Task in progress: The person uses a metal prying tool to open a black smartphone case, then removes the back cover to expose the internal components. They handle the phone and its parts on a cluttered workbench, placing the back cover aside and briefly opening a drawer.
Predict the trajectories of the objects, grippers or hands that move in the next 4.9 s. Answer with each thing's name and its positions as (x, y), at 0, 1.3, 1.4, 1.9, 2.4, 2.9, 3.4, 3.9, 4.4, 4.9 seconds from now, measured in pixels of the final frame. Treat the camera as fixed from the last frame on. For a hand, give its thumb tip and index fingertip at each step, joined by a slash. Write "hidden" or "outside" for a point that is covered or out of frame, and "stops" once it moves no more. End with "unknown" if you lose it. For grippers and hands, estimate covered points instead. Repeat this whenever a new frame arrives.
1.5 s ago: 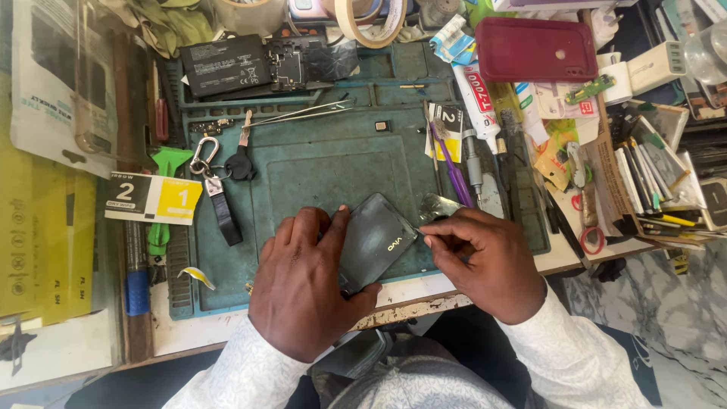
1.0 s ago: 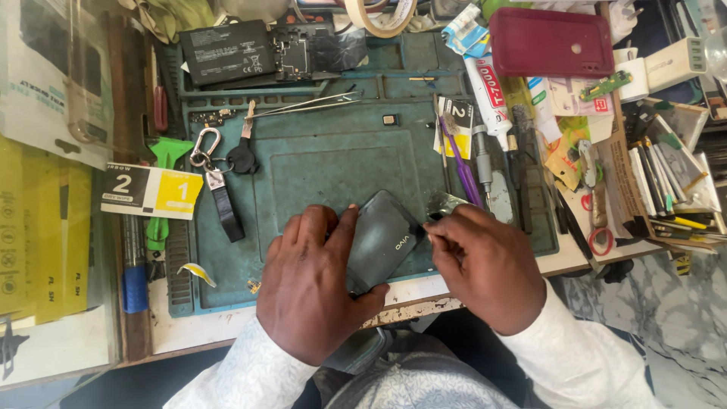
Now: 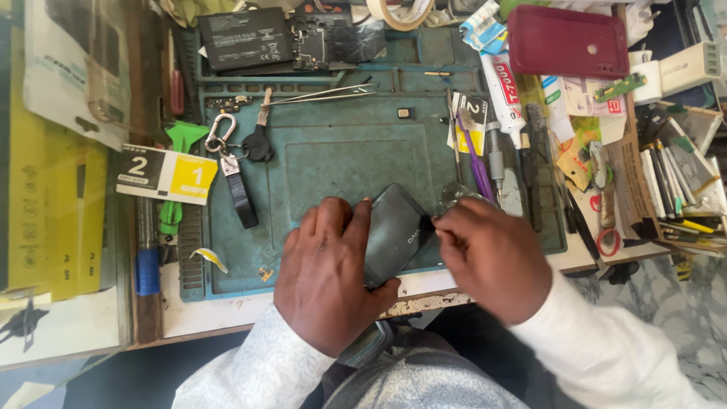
right hand: (444, 239)/(443, 228) (447, 243)/(450, 238) (447, 242)/(451, 237) (448, 234)/(442, 236) (451, 226)/(441, 228) (445, 235)/(442, 224) (443, 233)/(438, 218) (439, 234)/(438, 220) (442, 227)/(439, 221) (440, 216)/(431, 219)

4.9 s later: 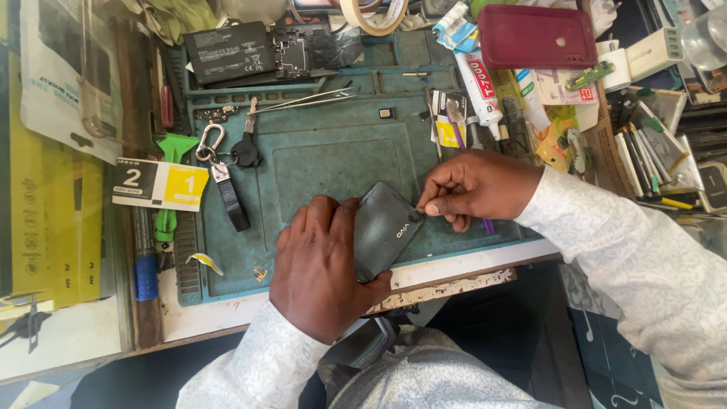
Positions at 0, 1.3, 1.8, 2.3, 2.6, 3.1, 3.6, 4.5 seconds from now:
black Vivo smartphone: (378, 231) (390, 237) (387, 240) (391, 241) (392, 242) (391, 243) stops
small metal prying blade: (418, 209) hidden (435, 233) (438, 234) (439, 239) (436, 238) (439, 245) (435, 201)
left hand: (382, 278)/(355, 199) (380, 286)/(375, 204) (378, 294)/(377, 205) (379, 293)/(381, 205) (381, 293)/(381, 207) (379, 294)/(381, 209) (376, 301)/(380, 215) (375, 297)/(376, 213)
right hand: (429, 211)/(421, 214) (440, 247)/(443, 243) (448, 237)/(445, 245) (453, 242)/(447, 241) (445, 249)/(446, 248) (443, 247)/(448, 243) (446, 247)/(446, 252) (462, 197)/(443, 196)

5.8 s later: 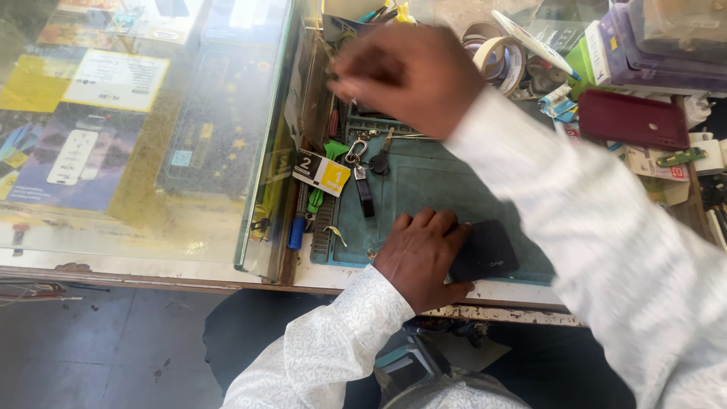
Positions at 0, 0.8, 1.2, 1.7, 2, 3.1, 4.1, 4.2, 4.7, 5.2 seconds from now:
black Vivo smartphone: (480, 251) (479, 254) hidden hidden hidden (491, 254) stops
small metal prying blade: (329, 55) hidden hidden (258, 219) (274, 185) (549, 225) (535, 247) (534, 248) (531, 266) (529, 267)
left hand: (466, 291)/(464, 226) (468, 296)/(466, 228) (476, 284)/(468, 236) (472, 289)/(464, 244) (474, 286)/(466, 241) (483, 293)/(481, 218) (490, 292)/(488, 217) (493, 293)/(484, 216) (498, 291)/(475, 218) (500, 293)/(473, 219)

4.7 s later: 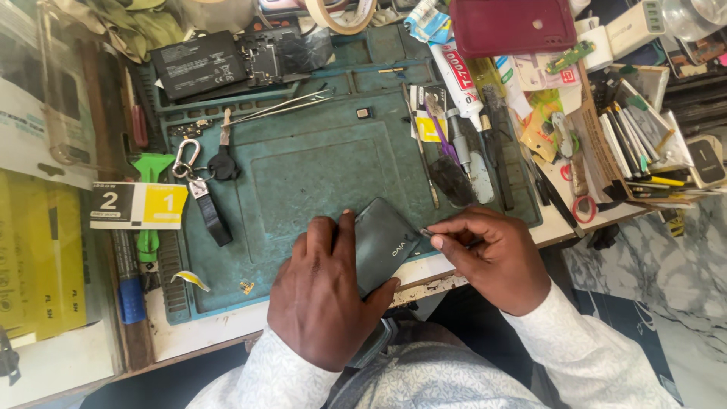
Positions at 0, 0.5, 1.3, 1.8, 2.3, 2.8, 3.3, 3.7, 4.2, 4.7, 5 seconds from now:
black Vivo smartphone: (377, 245) (378, 247) (378, 249) (380, 253) (381, 252) (379, 253) (378, 254) (379, 255) (382, 259) (382, 263) (382, 265)
small metal prying blade: (425, 233) (424, 235) (418, 234) (418, 236) (416, 227) (409, 225) (401, 221) (401, 217) (413, 224) (412, 229) (416, 233)
left hand: (390, 286)/(345, 206) (393, 287)/(343, 207) (397, 295)/(344, 217) (395, 296)/(345, 217) (394, 294)/(345, 218) (395, 293)/(345, 217) (392, 298)/(346, 220) (390, 297)/(344, 223) (389, 307)/(355, 225) (385, 314)/(359, 230) (381, 313)/(360, 229)
right hand: (435, 244)/(429, 234) (435, 246)/(428, 237) (430, 245)/(428, 241) (432, 242)/(426, 241) (425, 238)/(422, 236) (420, 237)/(419, 230) (410, 230)/(413, 229) (412, 223)/(409, 225) (424, 229)/(419, 231) (420, 240)/(420, 241) (427, 238)/(424, 241)

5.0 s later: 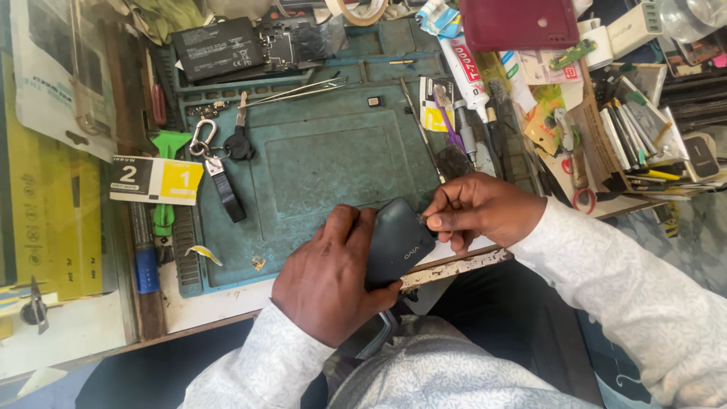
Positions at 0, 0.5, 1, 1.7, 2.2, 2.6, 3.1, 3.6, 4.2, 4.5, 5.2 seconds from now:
black Vivo smartphone: (393, 243) (399, 244) (397, 242) (397, 242) (398, 241) (400, 241) (400, 241) (399, 242) (398, 242) (384, 218) (382, 199)
small metal prying blade: (424, 218) (433, 220) (431, 223) (430, 224) (428, 218) (428, 219) (429, 217) (428, 218) (431, 217) (437, 214) (445, 201)
left hand: (391, 289)/(372, 208) (395, 291)/(376, 215) (392, 288)/(375, 207) (394, 288)/(374, 211) (396, 286)/(372, 208) (398, 288)/(374, 209) (398, 290)/(373, 210) (397, 290)/(372, 208) (398, 289)/(373, 210) (387, 263)/(357, 185) (378, 236)/(361, 155)
right hand: (435, 222)/(432, 226) (446, 230)/(438, 227) (441, 231)/(434, 227) (440, 233)/(433, 229) (437, 227)/(434, 224) (437, 230)/(434, 225) (437, 229)/(434, 224) (436, 230)/(434, 226) (441, 228)/(435, 222) (450, 224)/(440, 217) (453, 213)/(445, 205)

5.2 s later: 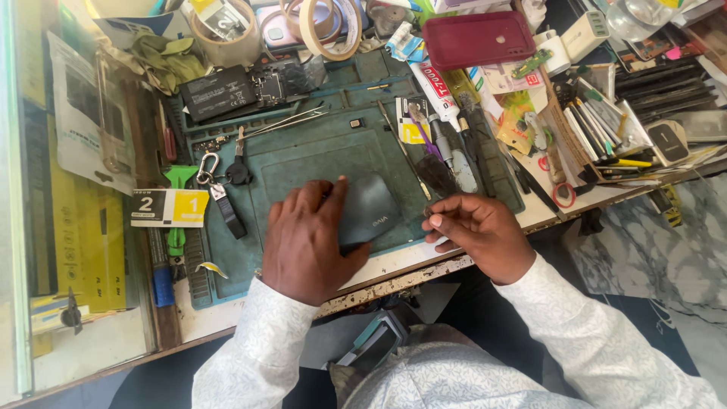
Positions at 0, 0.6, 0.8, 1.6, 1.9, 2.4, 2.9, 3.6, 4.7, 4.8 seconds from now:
black Vivo smartphone: (363, 212) (376, 228) (376, 227) (375, 228) (375, 228) (371, 229) (375, 230) (377, 233) stops
small metal prying blade: (428, 211) (406, 202) (401, 201) (400, 201) (394, 200) (383, 191) (390, 192) (391, 197) stops
left hand: (363, 246)/(340, 175) (374, 268)/(360, 195) (376, 270)/(359, 197) (378, 270)/(355, 197) (378, 272)/(355, 198) (379, 269)/(352, 202) (376, 273)/(354, 200) (375, 276)/(360, 204) (376, 281)/(375, 198) (376, 282)/(375, 199)
right hand: (436, 222)/(429, 215) (414, 215)/(411, 206) (409, 213)/(405, 206) (406, 211)/(402, 203) (402, 210)/(400, 202) (392, 202)/(392, 198) (399, 198)/(394, 197) (401, 203)/(404, 202) stops

